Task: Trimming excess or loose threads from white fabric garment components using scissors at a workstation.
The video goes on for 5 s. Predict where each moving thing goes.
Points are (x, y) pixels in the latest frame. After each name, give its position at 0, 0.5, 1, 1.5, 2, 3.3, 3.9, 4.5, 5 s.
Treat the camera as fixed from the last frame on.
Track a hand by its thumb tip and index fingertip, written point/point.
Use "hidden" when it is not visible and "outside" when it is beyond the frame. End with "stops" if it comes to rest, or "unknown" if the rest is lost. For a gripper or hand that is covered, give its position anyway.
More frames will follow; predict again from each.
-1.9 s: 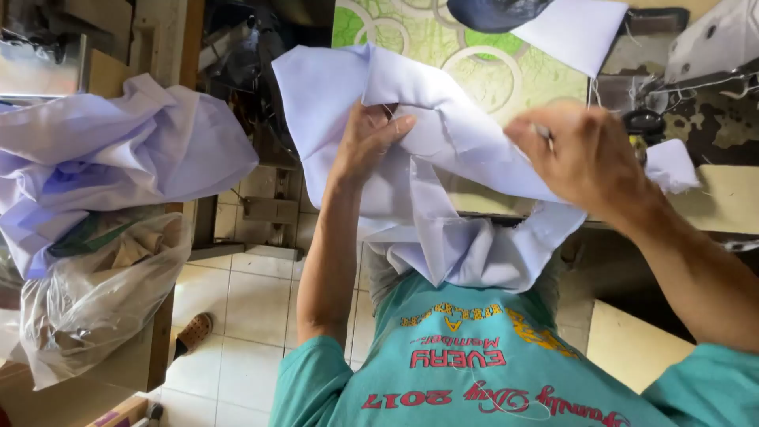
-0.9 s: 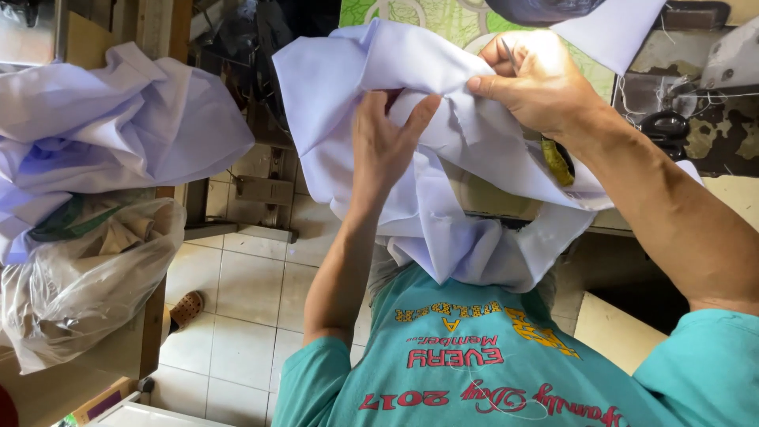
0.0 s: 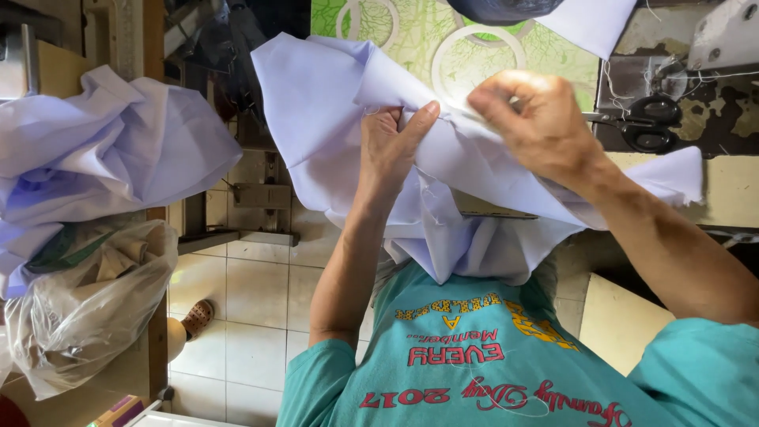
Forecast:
white fabric garment: (417, 152) (432, 161) (427, 148) (425, 129) (433, 138) (433, 138) (406, 147) (417, 159) (415, 169)
black-handled scissors: (629, 121) (629, 121) (605, 112) (591, 127) (493, 116) (493, 146) (539, 118) (550, 145) (555, 129)
left hand: (437, 105)/(394, 140) (442, 119)/(434, 117) (442, 97)/(440, 104) (440, 72)/(435, 96) (444, 85)/(443, 88) (440, 87)/(450, 98) (438, 130)/(437, 144) (416, 74)/(420, 77) (402, 143)/(425, 129)
right hand: (469, 96)/(470, 114) (677, 105)/(726, 124) (581, 120)/(591, 89) (584, 143)/(580, 109) (478, 95)/(480, 108) (470, 103)/(467, 127) (472, 113)/(495, 115) (469, 127)/(478, 118) (488, 103)/(495, 113)

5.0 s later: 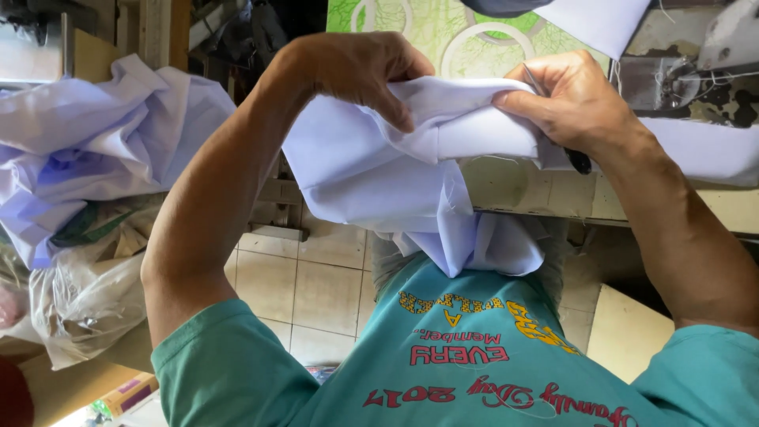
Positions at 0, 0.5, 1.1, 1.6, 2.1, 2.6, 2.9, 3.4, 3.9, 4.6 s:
white fabric garment: (421, 160) (434, 170) (441, 168) (432, 161) (448, 151) (457, 164) (455, 166) stops
black-handled scissors: (560, 125) (564, 122) (570, 124) (541, 185) (536, 152) (599, 180) (544, 132) (551, 143) (551, 142) (548, 103)
left hand: (408, 133)/(431, 120) (424, 171)/(444, 132) (430, 162)/(449, 107) (431, 35)/(420, 22) (430, 157)/(453, 180) (467, 121)/(475, 116) (458, 138)/(464, 152) (467, 71)/(460, 80) (470, 96)/(459, 73) (471, 82)/(455, 59)
right hand: (496, 99)/(502, 109) (501, 96)/(516, 108) (507, 90)/(531, 108) (472, 150)/(478, 144) (510, 124)/(524, 129) (537, 117)/(545, 109) (480, 109)/(485, 117) (491, 113)/(494, 94) (488, 110)/(499, 109) (496, 125)/(519, 83)

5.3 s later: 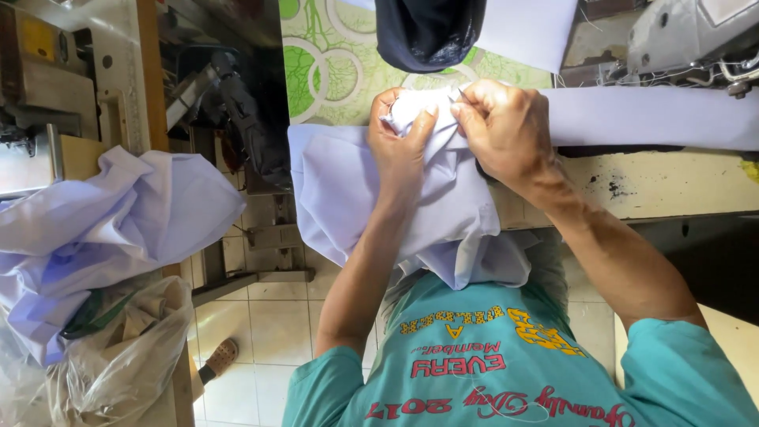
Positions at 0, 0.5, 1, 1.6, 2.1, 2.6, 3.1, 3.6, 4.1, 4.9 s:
black-handled scissors: (472, 116) (470, 115) (474, 142) (470, 120) (472, 116) (487, 139) (471, 116) (469, 114) (460, 118) (461, 116)
left hand: (431, 108)/(409, 99) (434, 110)/(412, 99) (435, 110)/(415, 102) (437, 116)/(413, 105) (439, 116)/(415, 106) (437, 115)/(416, 108) (429, 114)/(409, 106) (431, 114)/(425, 110) (423, 112)/(412, 98) (425, 112)/(415, 102)
right hand: (454, 104)/(469, 124) (456, 106)/(472, 120) (481, 91)/(474, 108) (463, 112)/(463, 119) (459, 107)/(460, 114) (490, 75)/(477, 88) (459, 111)/(463, 119) (457, 110)/(467, 121) (445, 114)/(458, 122) (447, 112)/(461, 122)

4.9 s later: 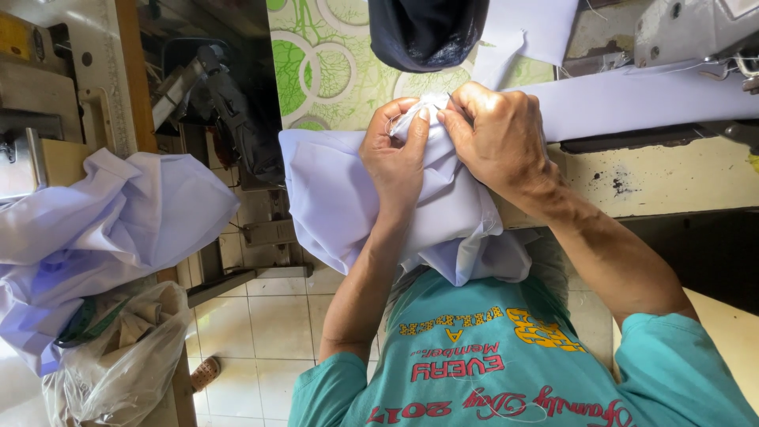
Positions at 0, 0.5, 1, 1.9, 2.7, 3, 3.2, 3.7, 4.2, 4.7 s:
right hand: (446, 110)/(460, 121) (449, 109)/(460, 121) (459, 109)/(453, 110) (445, 115)/(455, 132) (447, 112)/(453, 128) (447, 113)/(455, 129) (450, 114)/(455, 130) (444, 108)/(457, 140) (451, 116)/(459, 134) (455, 114)/(459, 132)

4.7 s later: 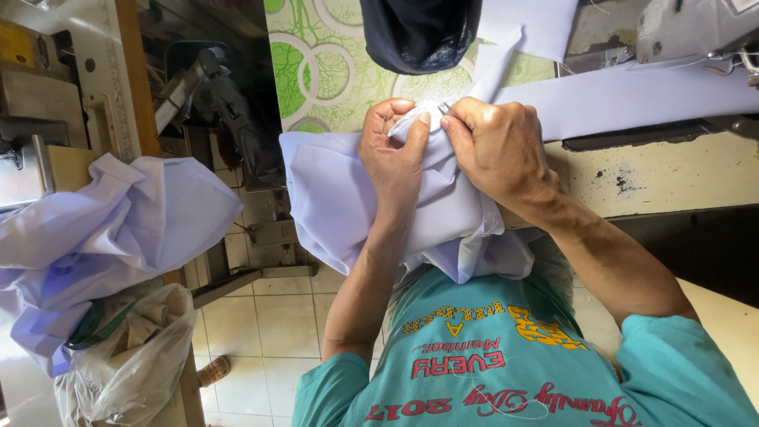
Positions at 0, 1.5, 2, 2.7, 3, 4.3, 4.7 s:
black-handled scissors: (453, 115) (456, 116) (472, 117) (464, 123) (479, 122) (480, 121) (468, 117)
right hand: (454, 115)/(458, 133) (452, 116)/(457, 136) (454, 114)/(450, 125) (445, 119)/(481, 141) (446, 123)/(463, 145) (443, 121)/(458, 139) (441, 126)/(457, 134)

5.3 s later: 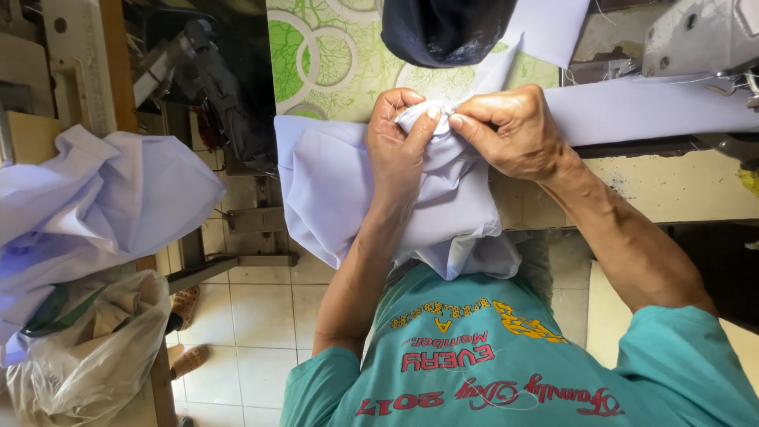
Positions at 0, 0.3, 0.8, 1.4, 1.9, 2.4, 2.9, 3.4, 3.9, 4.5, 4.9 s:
white fabric garment: (427, 184) (425, 181) (422, 175) (432, 184) (423, 189) (416, 200) (420, 206) stops
black-handled scissors: (486, 126) (496, 146) (488, 129) (478, 127) (542, 132) (538, 145) (533, 160) (537, 175) (540, 183) hidden hidden
left hand: (431, 109)/(415, 99) (441, 103)/(422, 96) (429, 103)/(413, 95) (438, 111)/(419, 104) (425, 115)/(415, 100) (373, 165)/(373, 177) (418, 138)/(435, 171) (441, 161)/(443, 185) (443, 163)/(450, 178) (445, 159)/(450, 173) (442, 163)/(443, 166)
right hand: (453, 115)/(452, 134) (456, 112)/(456, 134) (461, 111)/(465, 131) (460, 117)/(468, 134) (458, 112)/(443, 86) (462, 133)/(447, 133) (466, 154)/(445, 132) (473, 172)/(455, 152) (475, 175)/(458, 154) (457, 180)/(467, 149) (486, 168)/(505, 182)

